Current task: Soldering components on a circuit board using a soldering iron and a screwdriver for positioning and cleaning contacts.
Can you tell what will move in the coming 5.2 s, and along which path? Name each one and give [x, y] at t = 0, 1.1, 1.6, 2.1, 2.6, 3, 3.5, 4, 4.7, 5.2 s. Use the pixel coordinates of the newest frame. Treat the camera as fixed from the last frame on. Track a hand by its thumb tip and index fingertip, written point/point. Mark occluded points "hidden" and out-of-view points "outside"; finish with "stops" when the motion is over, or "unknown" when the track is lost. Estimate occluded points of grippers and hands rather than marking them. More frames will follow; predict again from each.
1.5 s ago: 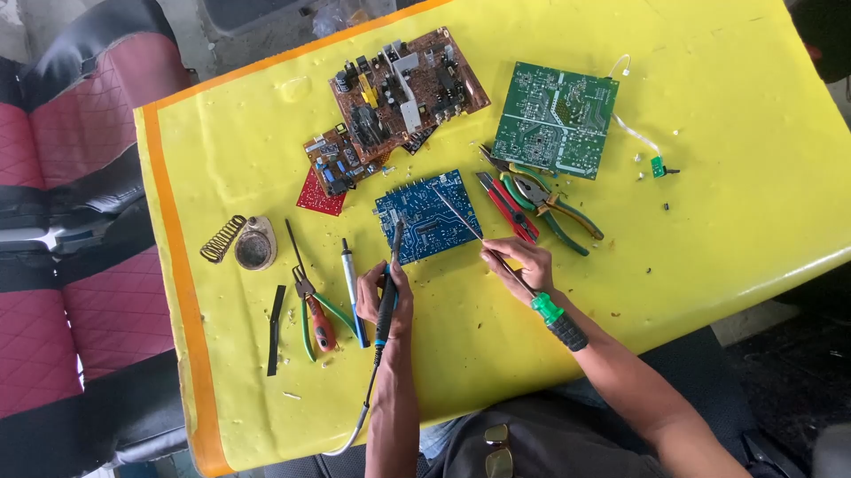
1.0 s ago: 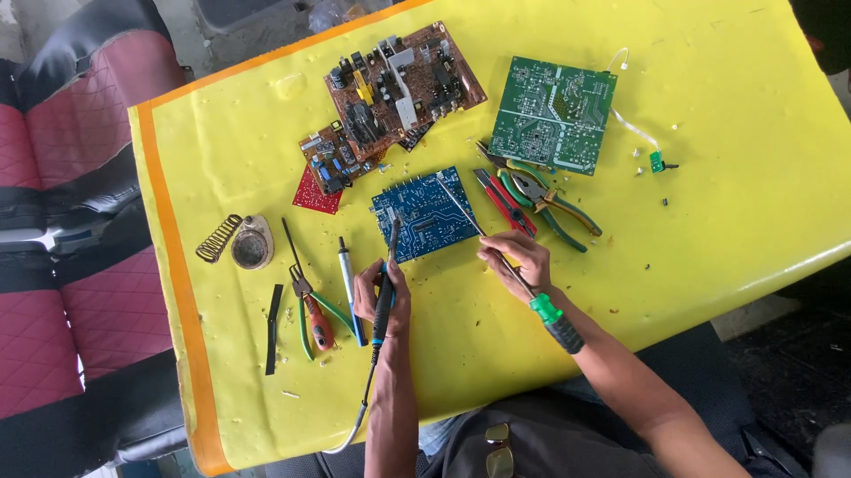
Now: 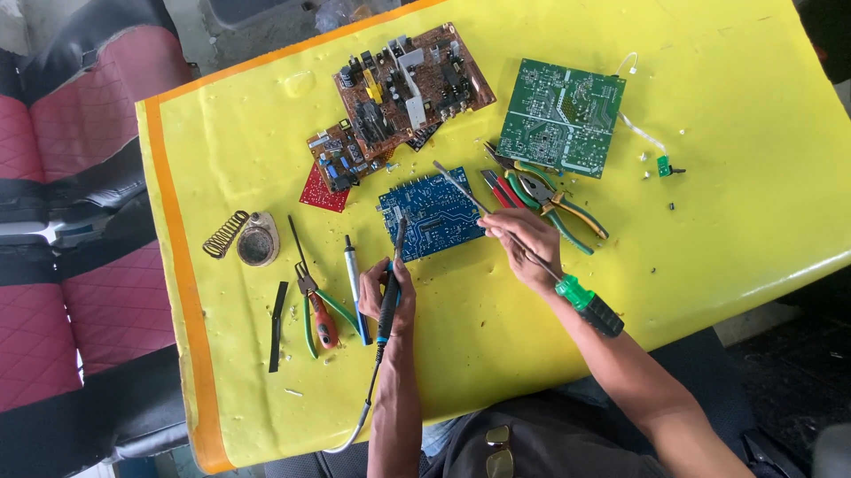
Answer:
long screwdriver with green and black handle: [535, 256] [553, 254] [554, 254] [519, 279] [489, 259] [499, 267] [539, 258] [524, 261] [520, 253] [527, 274]
right hand: [494, 226]/[485, 220] [501, 222]/[490, 222] [496, 223]/[492, 224] [478, 252]/[474, 247] [454, 237]/[446, 224] [468, 247]/[457, 226] [482, 227]/[474, 221] [480, 227]/[472, 214] [473, 221]/[467, 208] [475, 237]/[468, 233]

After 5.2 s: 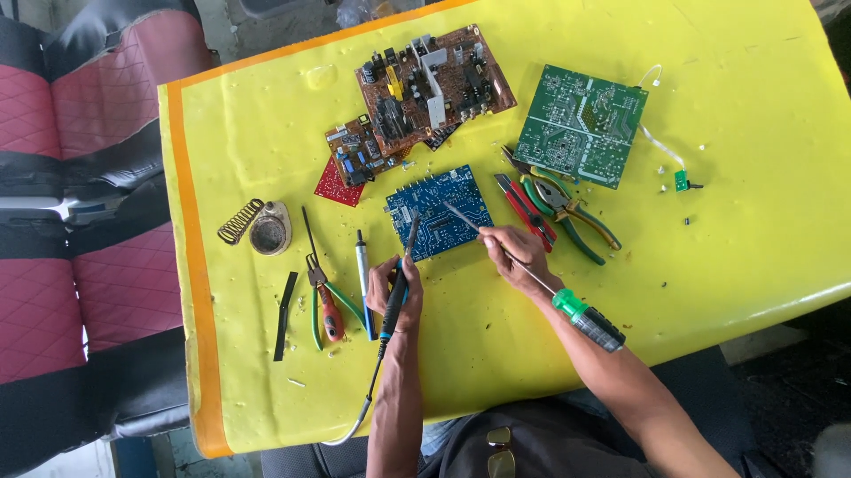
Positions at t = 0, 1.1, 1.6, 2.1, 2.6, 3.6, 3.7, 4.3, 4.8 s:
right hand: [487, 239]/[479, 234] [486, 238]/[478, 233] [492, 230]/[486, 228] stops

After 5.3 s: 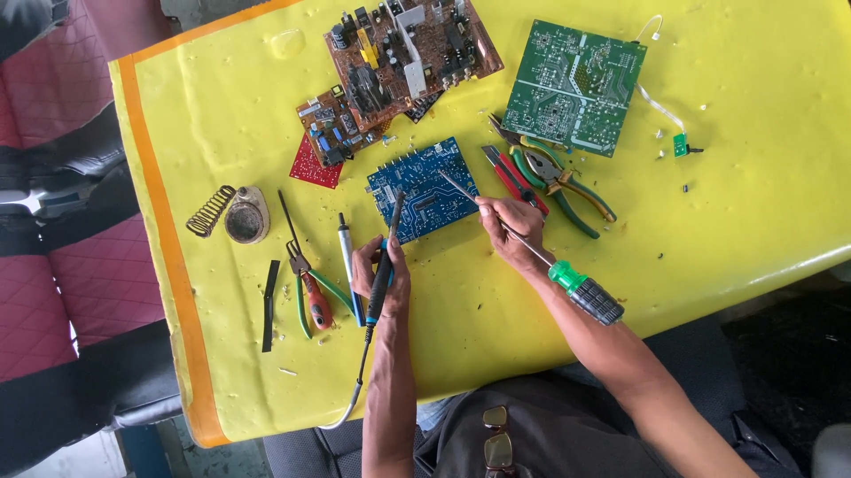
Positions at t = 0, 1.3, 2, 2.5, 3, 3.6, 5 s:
long screwdriver with green and black handle: [532, 248] [523, 238] [509, 246] [514, 244] [515, 245] [514, 245] [522, 259]
right hand: [482, 206]/[476, 207] [470, 206]/[463, 201] [461, 216]/[454, 212] [465, 211]/[459, 208] [466, 209]/[461, 209] [466, 208]/[461, 208] [474, 217]/[468, 215]

